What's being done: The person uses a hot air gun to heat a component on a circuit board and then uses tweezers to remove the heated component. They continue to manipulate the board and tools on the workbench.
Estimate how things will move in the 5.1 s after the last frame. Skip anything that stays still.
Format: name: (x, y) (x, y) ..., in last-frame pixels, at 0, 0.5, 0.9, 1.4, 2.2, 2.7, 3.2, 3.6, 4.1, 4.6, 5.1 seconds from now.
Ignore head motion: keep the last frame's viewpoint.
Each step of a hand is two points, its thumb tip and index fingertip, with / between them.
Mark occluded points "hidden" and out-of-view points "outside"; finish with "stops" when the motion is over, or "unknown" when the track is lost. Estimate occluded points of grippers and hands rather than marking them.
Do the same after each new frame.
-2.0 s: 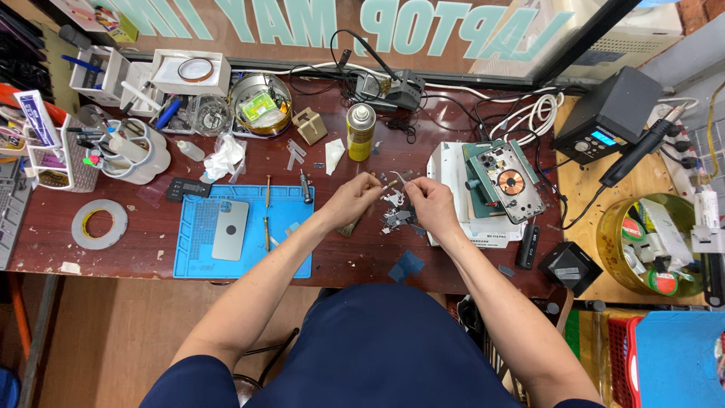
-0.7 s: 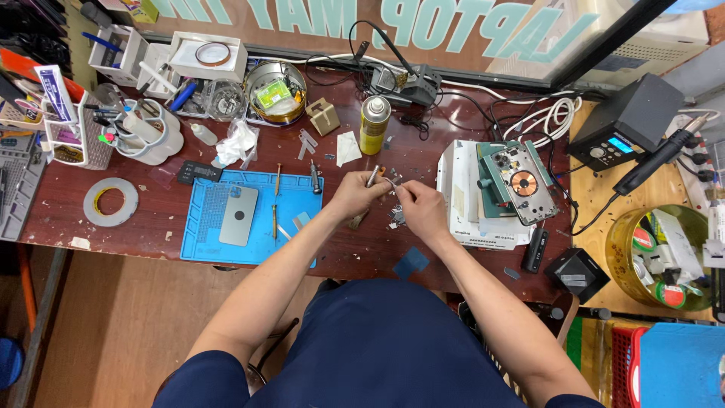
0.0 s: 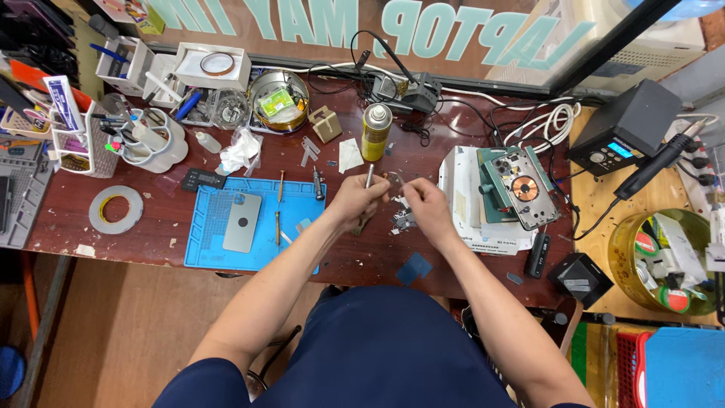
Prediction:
curved silver tweezers: (400, 180) (412, 165) (453, 137) (430, 177) (377, 246) (378, 240) stops
silver craft knife handle: (369, 177) (389, 179) (371, 191) (355, 169) (301, 201) (300, 191) (300, 206) stops
left hand: (388, 184)/(386, 189) (409, 181)/(408, 178) (394, 196)/(393, 200) (374, 170)/(378, 174) (322, 204)/(321, 204) (307, 193)/(304, 191) (314, 162)/(313, 155) (323, 144)/(326, 139) (321, 153)/(320, 142) (362, 208)/(359, 212) (516, 250)/(518, 246)
right hand: (402, 188)/(402, 193) (400, 177)/(400, 179) (433, 145)/(433, 154) (417, 175)/(415, 189) (373, 238)/(379, 232) (377, 231)/(378, 230) (385, 225)/(385, 225) (389, 223)/(388, 225) (386, 223)/(384, 225) (395, 220)/(392, 217) (529, 232)/(520, 226)

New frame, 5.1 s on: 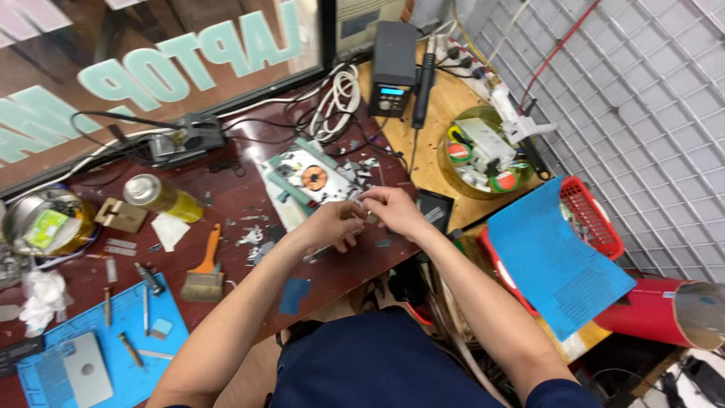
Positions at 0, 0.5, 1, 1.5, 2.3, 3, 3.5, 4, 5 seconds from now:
left hand: (362, 224)/(366, 218) (390, 200)/(386, 195) (376, 213)/(377, 210) (376, 215)/(379, 215) (378, 220)/(378, 220) (380, 219)/(379, 218) (379, 220)/(379, 220) (376, 221)/(376, 220) (398, 209)/(397, 194)
right hand: (365, 202)/(358, 199) (434, 198)/(432, 193) (419, 214)/(418, 208) (429, 206)/(427, 206) (426, 228)/(433, 209) (434, 205)/(426, 198) (436, 202)/(427, 200) (425, 219)/(433, 210) (430, 196)/(427, 193)

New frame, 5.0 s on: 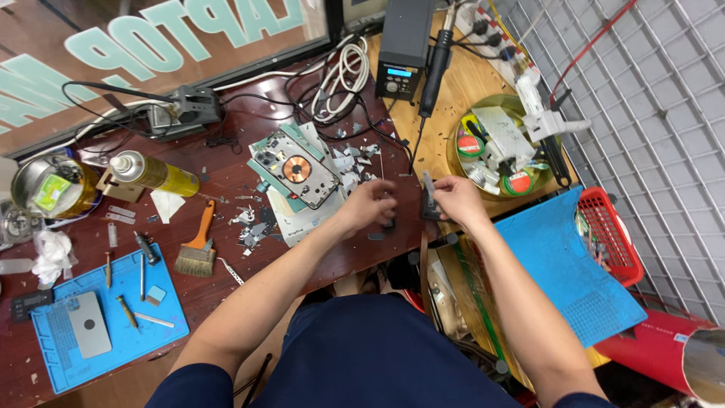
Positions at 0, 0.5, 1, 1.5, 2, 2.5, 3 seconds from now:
thin translucent blade sleeve: (428, 185) (358, 184) (231, 214) (128, 233) (140, 229) (136, 227) (117, 223)
left hand: (394, 203)/(396, 186) (349, 184)/(348, 179) (231, 218)/(237, 206) (123, 233)/(132, 216) (119, 229)/(122, 209) (119, 234)/(107, 212) (117, 247)/(107, 227)
right hand: (432, 191)/(429, 187) (363, 185)/(360, 182) (227, 217)/(230, 212) (126, 237)/(129, 234) (145, 226)/(140, 220) (156, 220)/(147, 216) (142, 231)/(133, 225)

